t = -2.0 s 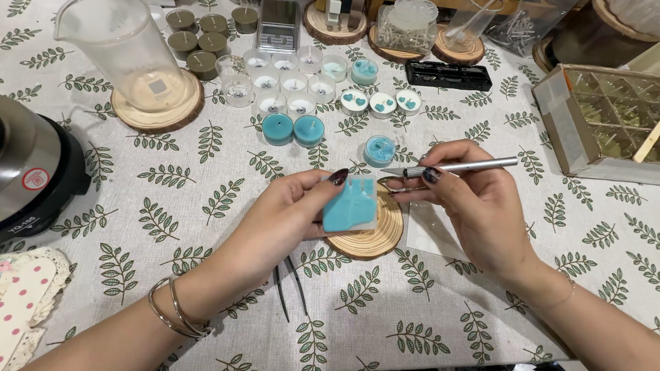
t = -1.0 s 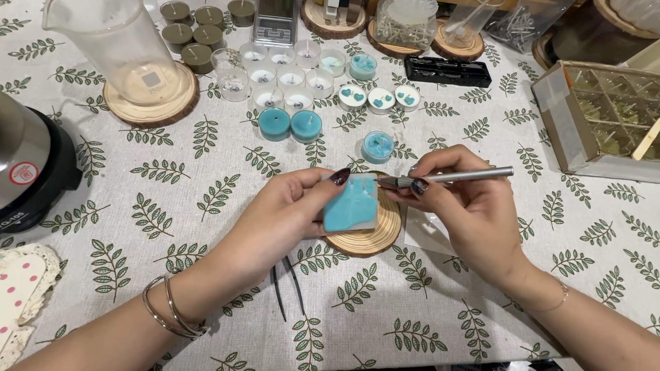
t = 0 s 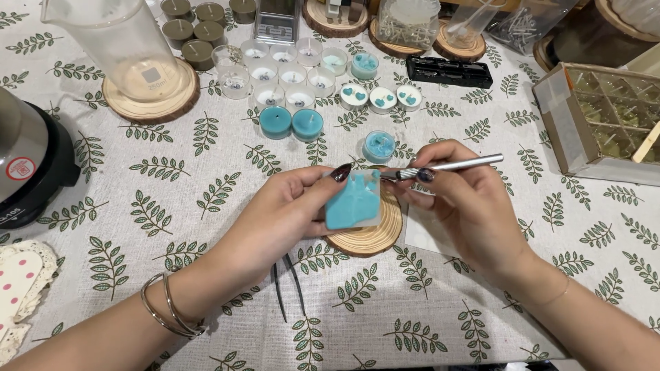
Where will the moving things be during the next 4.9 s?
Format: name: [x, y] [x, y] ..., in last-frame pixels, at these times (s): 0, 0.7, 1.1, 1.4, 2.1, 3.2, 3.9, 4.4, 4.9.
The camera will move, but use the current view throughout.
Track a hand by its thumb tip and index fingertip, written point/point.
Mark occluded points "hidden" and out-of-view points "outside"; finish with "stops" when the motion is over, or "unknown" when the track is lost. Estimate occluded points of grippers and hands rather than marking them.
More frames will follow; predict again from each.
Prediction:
silver craft knife: [437, 168] [453, 137] [444, 134] [442, 144] [445, 145] [447, 141] [456, 168] [453, 186] [452, 188]
tealight cup of blue wax scraps: [379, 145] [379, 145] [379, 145] [379, 145] [379, 145] [389, 149] [398, 148] stops
right hand: [427, 175]/[418, 165] [448, 139]/[436, 134] [442, 136]/[431, 132] [429, 152]/[421, 143] [439, 145]/[428, 143] [448, 140]/[433, 140] [434, 180]/[426, 172] [432, 197]/[423, 183] [428, 200]/[421, 185]

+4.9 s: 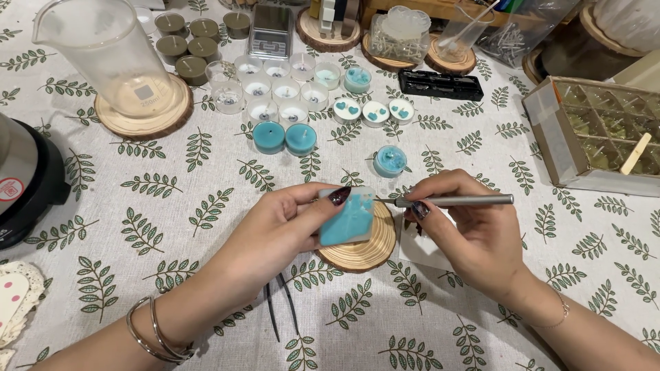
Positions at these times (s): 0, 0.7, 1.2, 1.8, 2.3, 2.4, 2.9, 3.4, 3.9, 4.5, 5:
silver craft knife: [443, 200] [443, 200] [442, 201] [434, 205] [434, 182] [437, 173] [446, 146] [452, 146] [447, 148] [469, 158] [444, 204]
tealight cup of blue wax scraps: [390, 161] [390, 161] [390, 161] [390, 161] [390, 161] [390, 161] [390, 161] [390, 161] [392, 161] [403, 158] [403, 158]
right hand: [421, 212]/[414, 197] [423, 211]/[414, 197] [421, 213]/[412, 199] [412, 215]/[404, 198] [424, 193]/[410, 182] [432, 183]/[418, 175] [445, 143]/[434, 158] [451, 139]/[436, 154] [445, 146]/[434, 154] [453, 168]/[438, 165] [420, 214]/[410, 201]

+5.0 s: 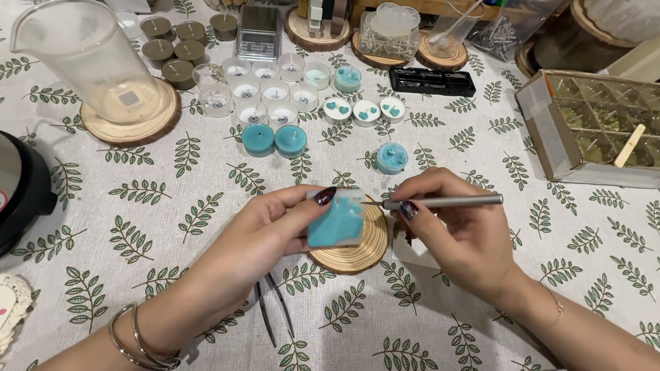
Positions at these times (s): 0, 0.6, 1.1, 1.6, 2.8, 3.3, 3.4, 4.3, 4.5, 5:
silver craft knife: [433, 202] [430, 204] [430, 202] [442, 195] [424, 209] [422, 188] [422, 187] [415, 187] [422, 184] [425, 202]
left hand: [323, 199]/[346, 209] [326, 203]/[348, 211] [327, 204]/[349, 213] [324, 200]/[348, 211] [323, 199]/[347, 215] [323, 200]/[341, 224] [321, 199]/[341, 222] [319, 198]/[342, 219] [319, 196]/[342, 216] [318, 195]/[343, 210]
right hand: [409, 212]/[399, 200] [407, 214]/[394, 203] [408, 212]/[396, 204] [417, 207]/[400, 196] [407, 223]/[393, 208] [406, 202]/[393, 192] [405, 202]/[392, 190] [404, 192]/[394, 186] [409, 190]/[398, 182] [391, 215]/[391, 197]

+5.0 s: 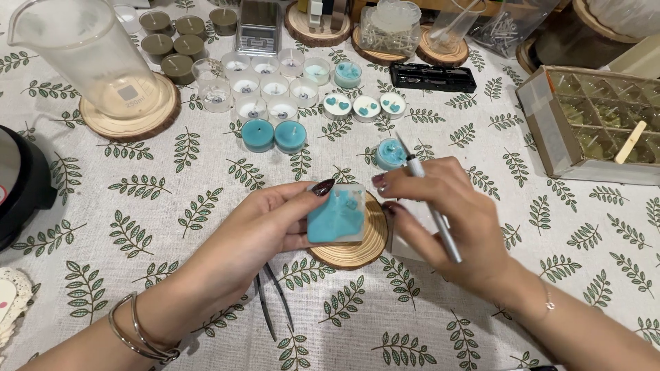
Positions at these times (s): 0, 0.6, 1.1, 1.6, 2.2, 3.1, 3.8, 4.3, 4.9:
square silicone mold with turquoise wax: [336, 214] [341, 219] [341, 217] [340, 217] [339, 217] [337, 234] [333, 238] [336, 232] [334, 217]
silver craft knife: [428, 198] [401, 211] [457, 150] [443, 141] [445, 201] [419, 192] [413, 192] [425, 191] [416, 186]
left hand: [321, 190]/[345, 206] [325, 195]/[350, 209] [328, 193]/[350, 211] [325, 192]/[348, 210] [321, 191]/[349, 206] [329, 208]/[343, 235] [325, 208]/[344, 230] [325, 202]/[344, 230] [315, 193]/[340, 213]
right hand: [394, 211]/[395, 193] [365, 227]/[367, 201] [412, 168]/[418, 149] [413, 146]/[411, 135] [425, 198]/[405, 175] [413, 214]/[397, 205] [411, 214]/[394, 208] [414, 216]/[398, 205] [405, 203]/[391, 195]

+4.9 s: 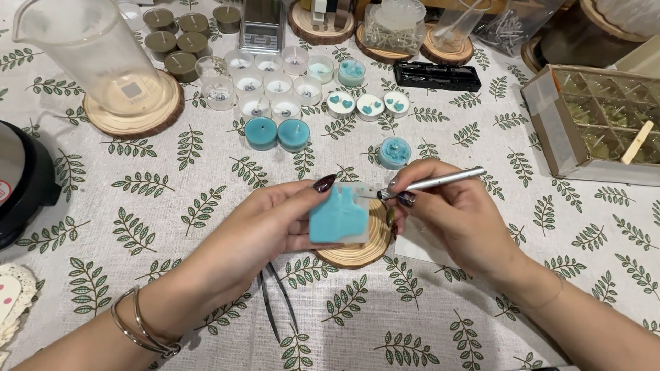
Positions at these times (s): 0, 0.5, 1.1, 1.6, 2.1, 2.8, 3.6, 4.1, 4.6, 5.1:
silver craft knife: [423, 183] [428, 176] [459, 132] [456, 133] [459, 158] [434, 188] [426, 182] [428, 174] [434, 181] [442, 173]
left hand: [320, 189]/[345, 209] [320, 189]/[349, 199] [323, 185]/[348, 203] [323, 185]/[349, 202] [328, 186]/[352, 201] [333, 193]/[356, 212] [330, 188]/[354, 211] [330, 197]/[352, 215] [332, 197]/[354, 212] [331, 192]/[354, 205]
right hand: [411, 200]/[397, 192] [424, 192]/[413, 178] [458, 133]/[447, 132] [453, 131]/[442, 138] [441, 173]/[428, 164] [414, 200]/[400, 184] [410, 196]/[395, 179] [415, 193]/[399, 187] [421, 203]/[403, 193] [423, 191]/[410, 185]

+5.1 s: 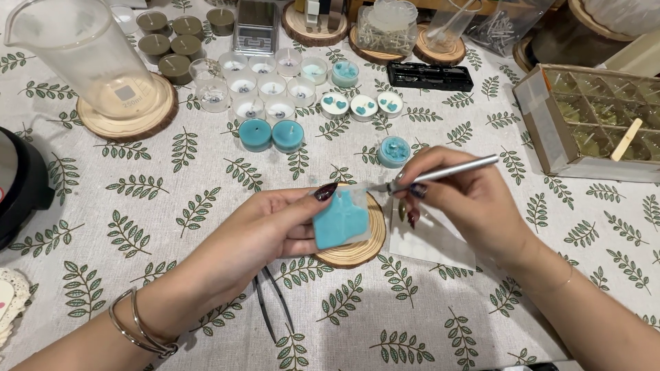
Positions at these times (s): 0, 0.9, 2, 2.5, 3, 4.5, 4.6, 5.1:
silver craft knife: [433, 174] [447, 132] [445, 175] [427, 176] [421, 177] [410, 184] stops
left hand: [324, 195]/[347, 208] [322, 193]/[348, 210] [317, 191]/[344, 199] [315, 190]/[344, 187] [314, 189]/[342, 189] [321, 199]/[344, 196] stops
right hand: [415, 192]/[402, 186] [448, 128]/[436, 135] [440, 182]/[409, 173] [433, 187]/[412, 178] [427, 183]/[406, 176] [410, 199]/[389, 191] [411, 198]/[390, 190] [416, 195]/[392, 186]

